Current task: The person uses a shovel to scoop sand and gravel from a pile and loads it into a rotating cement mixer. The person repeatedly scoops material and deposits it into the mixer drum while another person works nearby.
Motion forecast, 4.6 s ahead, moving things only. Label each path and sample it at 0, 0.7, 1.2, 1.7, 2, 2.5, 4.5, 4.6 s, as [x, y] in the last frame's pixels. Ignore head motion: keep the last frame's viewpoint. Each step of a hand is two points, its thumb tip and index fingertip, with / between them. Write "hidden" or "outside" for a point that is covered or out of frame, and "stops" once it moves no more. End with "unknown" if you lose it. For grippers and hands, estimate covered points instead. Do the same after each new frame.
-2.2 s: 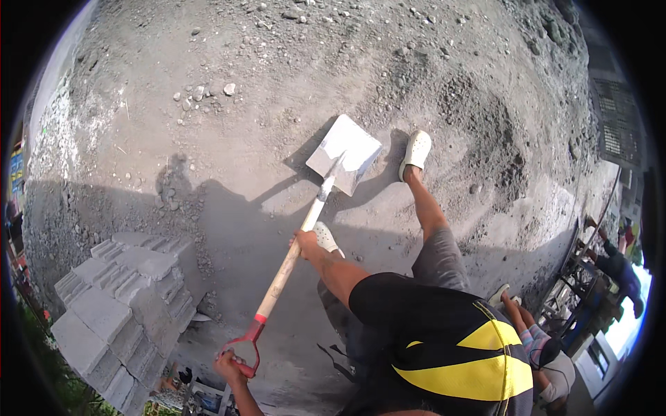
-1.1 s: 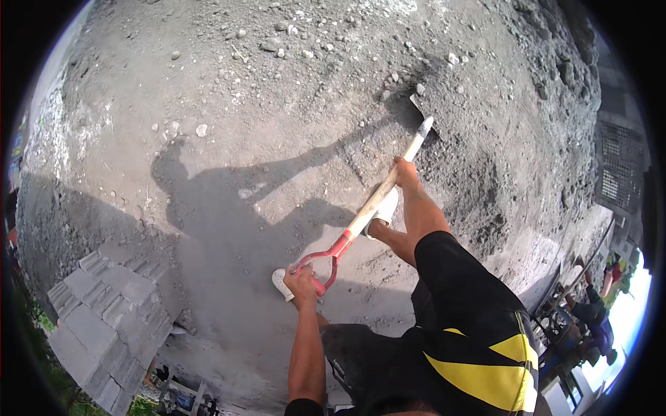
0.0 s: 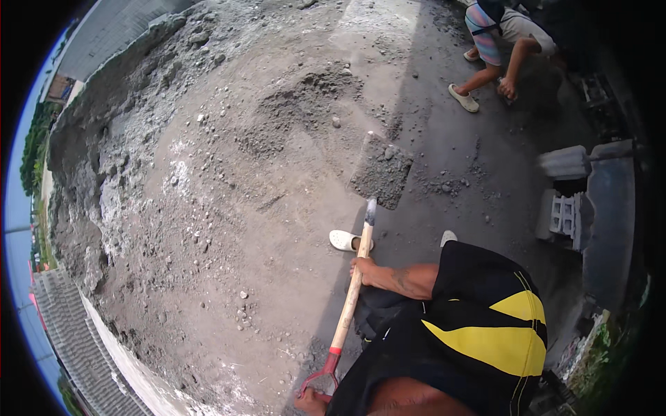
shovel with wooden shaft and red handle: [360, 264] [631, 242] [605, 243] [444, 205] [341, 218] [291, 223] [607, 211] [617, 222]
left hand: [316, 381]/[314, 382] [603, 250]/[600, 246] [542, 255]/[541, 251] [390, 334]/[382, 328] [377, 318]/[368, 317] [309, 302]/[305, 301] [548, 230]/[545, 213] [567, 234]/[568, 217]
right hand: [351, 262]/[353, 264] [631, 227]/[626, 219] [613, 232]/[608, 228] [432, 159]/[436, 165] [329, 197]/[332, 198] [292, 222]/[296, 223] [610, 187]/[606, 188] [617, 194]/[612, 192]

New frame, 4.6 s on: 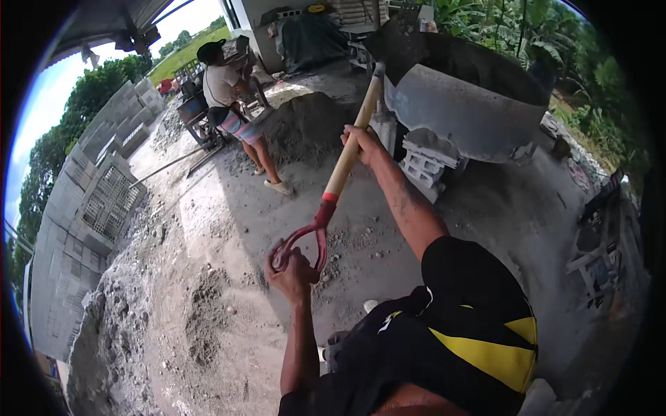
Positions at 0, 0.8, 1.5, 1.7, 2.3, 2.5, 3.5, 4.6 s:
shovel with wooden shaft and red handle: [354, 144] [309, 301] [293, 386] [281, 382] [241, 337] [242, 346] [299, 362] [372, 156]
left hand: [292, 257]/[280, 249] [283, 394]/[282, 398] outside outside [273, 367]/[273, 369] [281, 383]/[281, 384] outside [309, 283]/[303, 280]
right hand: [340, 128]/[342, 132] [309, 269]/[313, 271] [298, 378]/[301, 377] [285, 377]/[289, 376] [236, 333]/[238, 332] [242, 341]/[243, 341] [295, 369]/[297, 369] [383, 124]/[378, 132]

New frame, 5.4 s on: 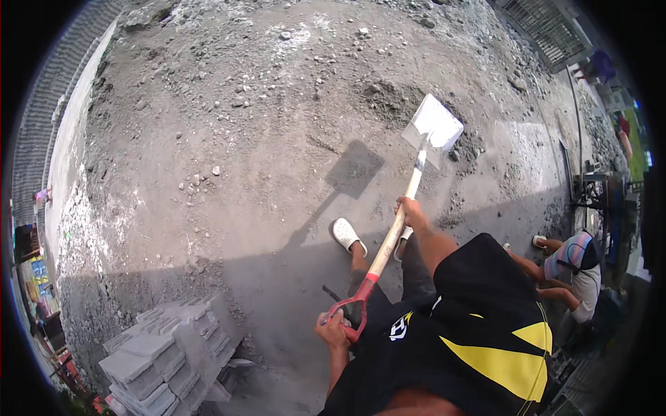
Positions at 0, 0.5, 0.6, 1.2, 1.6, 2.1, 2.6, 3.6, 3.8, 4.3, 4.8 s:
shovel with wooden shaft and red handle: [398, 226] [346, 163] [363, 143] [411, 121] [374, 184] [411, 299] outside [444, 301] [438, 240] [361, 217] [413, 144]
left hand: [338, 311]/[334, 314] [310, 223]/[307, 225] [331, 190]/[329, 192] [361, 190]/[358, 192] [243, 239]/[240, 237] [317, 260]/[316, 257] outside [312, 298]/[305, 296] [329, 295]/[323, 297] [312, 302]/[311, 303] [378, 187]/[376, 189]
right hand: [398, 200]/[397, 202] [350, 153]/[351, 155] [368, 128]/[368, 129] [409, 109]/[410, 111] [368, 173]/[367, 174] [411, 287]/[409, 288] outside [482, 275]/[479, 279] [458, 204]/[457, 208] [361, 211]/[362, 213] [417, 121]/[417, 123]

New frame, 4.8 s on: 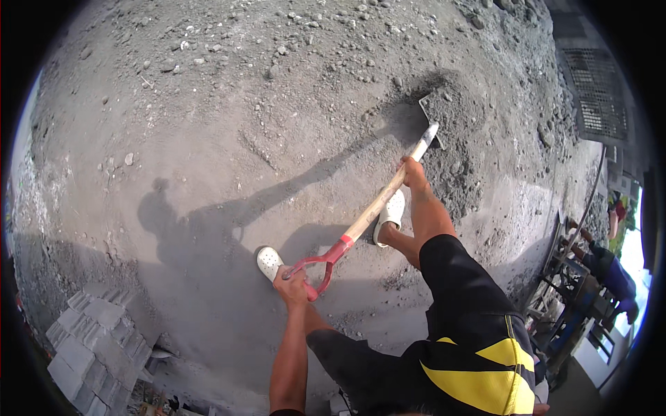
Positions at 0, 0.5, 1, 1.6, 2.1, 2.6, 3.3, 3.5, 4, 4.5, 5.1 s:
shovel with wooden shaft and red handle: [381, 201] [359, 305] [273, 371] outside outside outside [322, 343] [397, 259] [471, 239] [380, 366] outside
left hand: [303, 269]/[300, 271] [219, 380]/[213, 380] [112, 384]/[109, 376] outside outside outside outside/[265, 415] [338, 337]/[333, 331] [399, 316]/[397, 312] outside outside
right hand: [404, 153]/[402, 155] [386, 249]/[384, 249] [292, 347]/[291, 348] outside outside [412, 412]/[407, 412] [323, 314]/[324, 314] [398, 222]/[397, 226] [476, 200]/[474, 201] [382, 336]/[380, 337] [370, 410]/[367, 410]

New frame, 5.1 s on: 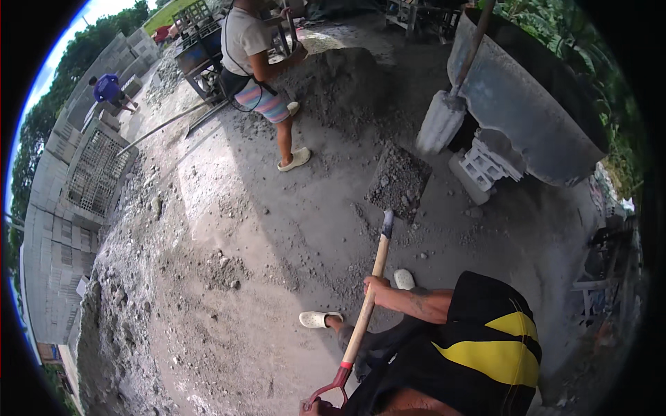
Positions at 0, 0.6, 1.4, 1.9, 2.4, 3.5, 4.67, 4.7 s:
shovel with wooden shaft and red handle: [371, 293] [539, 143] [275, 310] [316, 322] [209, 277] [301, 353] [544, 170] [547, 170]
left hand: [325, 383]/[323, 384] [502, 223]/[502, 222] [360, 398]/[361, 401] [380, 368]/[382, 372] [237, 296]/[240, 297] outside [484, 262]/[481, 261] [483, 261]/[480, 261]
right hand: [365, 280]/[368, 281] [529, 124]/[524, 132] [254, 295]/[261, 293] [323, 319]/[325, 317] [203, 274]/[205, 274] [295, 351]/[298, 352] [533, 196]/[530, 202] [534, 188]/[531, 194]

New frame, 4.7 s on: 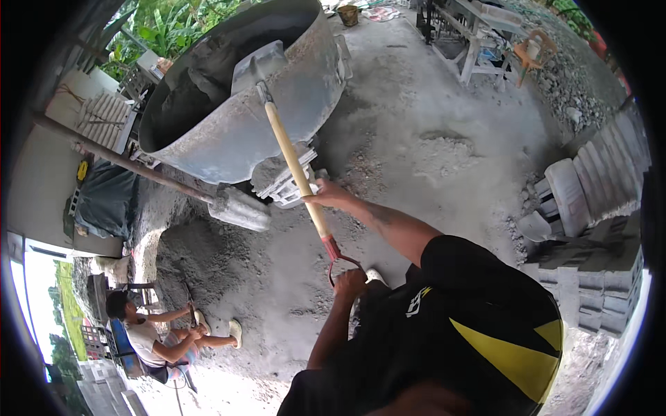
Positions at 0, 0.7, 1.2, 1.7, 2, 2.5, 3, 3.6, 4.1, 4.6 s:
shovel with wooden shaft and red handle: [291, 161] [361, 16] [401, 62] [378, 12] [363, 9] [371, 6] [377, 26] [405, 33] [414, 64] [408, 82]
left hand: [360, 282]/[360, 281] [375, 136]/[375, 136] [395, 85]/[396, 86] [367, 8]/[361, 9] [352, 4]/[343, 1] [365, 5]/[363, 8] [372, 1]/[373, 3] outside/[410, 1] [406, 26]/[409, 28] [394, 42]/[395, 41]
right hand: [301, 203]/[313, 193] [361, 11]/[364, 7] [472, 114]/[477, 119] [470, 121]/[472, 125] [454, 55]/[455, 59] [405, 29]/[406, 32] [365, 37]/[370, 41] [408, 59]/[407, 58] [417, 84]/[416, 83] [413, 91]/[412, 92]

